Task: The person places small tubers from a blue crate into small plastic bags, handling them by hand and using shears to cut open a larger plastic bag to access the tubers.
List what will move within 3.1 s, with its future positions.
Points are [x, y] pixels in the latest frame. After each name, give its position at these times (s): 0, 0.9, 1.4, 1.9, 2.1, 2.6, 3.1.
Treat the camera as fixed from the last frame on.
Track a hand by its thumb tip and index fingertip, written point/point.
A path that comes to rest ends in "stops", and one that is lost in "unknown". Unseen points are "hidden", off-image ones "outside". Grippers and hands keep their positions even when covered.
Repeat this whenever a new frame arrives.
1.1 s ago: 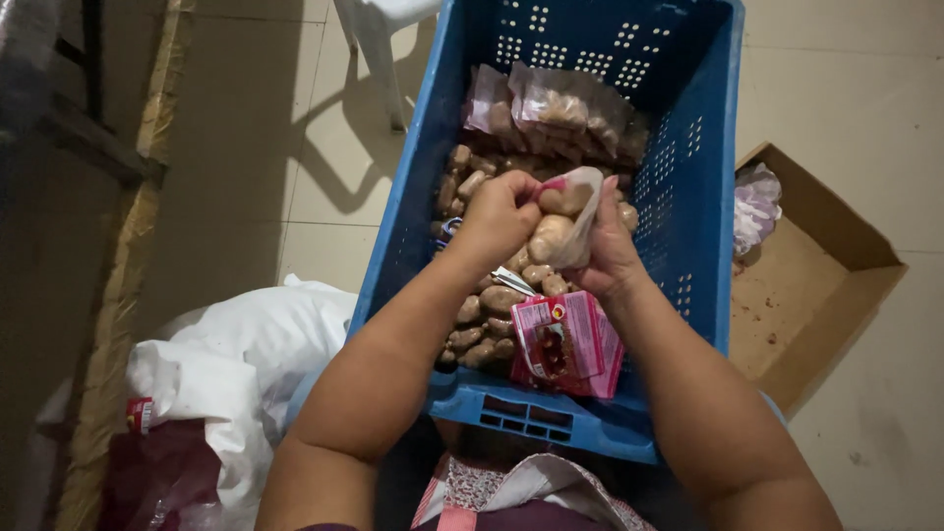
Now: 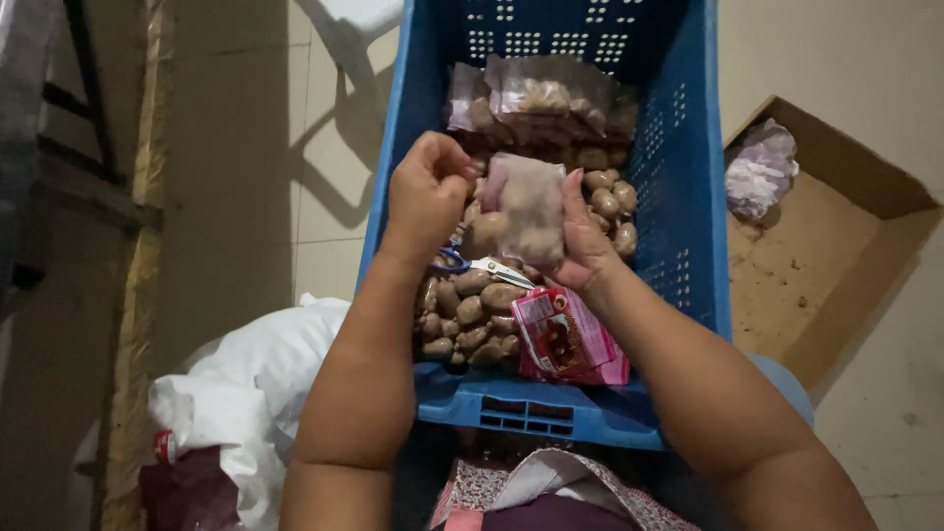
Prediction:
small translucent plastic bag of tubers: [528, 209] [570, 165] [543, 174] [544, 180] [544, 182] [551, 196] [544, 193]
small brown tuber: hidden [515, 184] [487, 162] [498, 171] [499, 167] [524, 196] [512, 203]
left hand: [458, 177]/[468, 165] [529, 216]/[533, 178] [489, 188]/[485, 136] [494, 185]/[491, 141] [488, 180]/[488, 137] [531, 213]/[525, 162] [529, 224]/[519, 178]
right hand: [575, 163]/[512, 187] [641, 130]/[561, 136] [586, 147]/[550, 147] [582, 150]/[537, 156] [586, 145]/[532, 159] [584, 144]/[517, 172] [576, 154]/[521, 173]

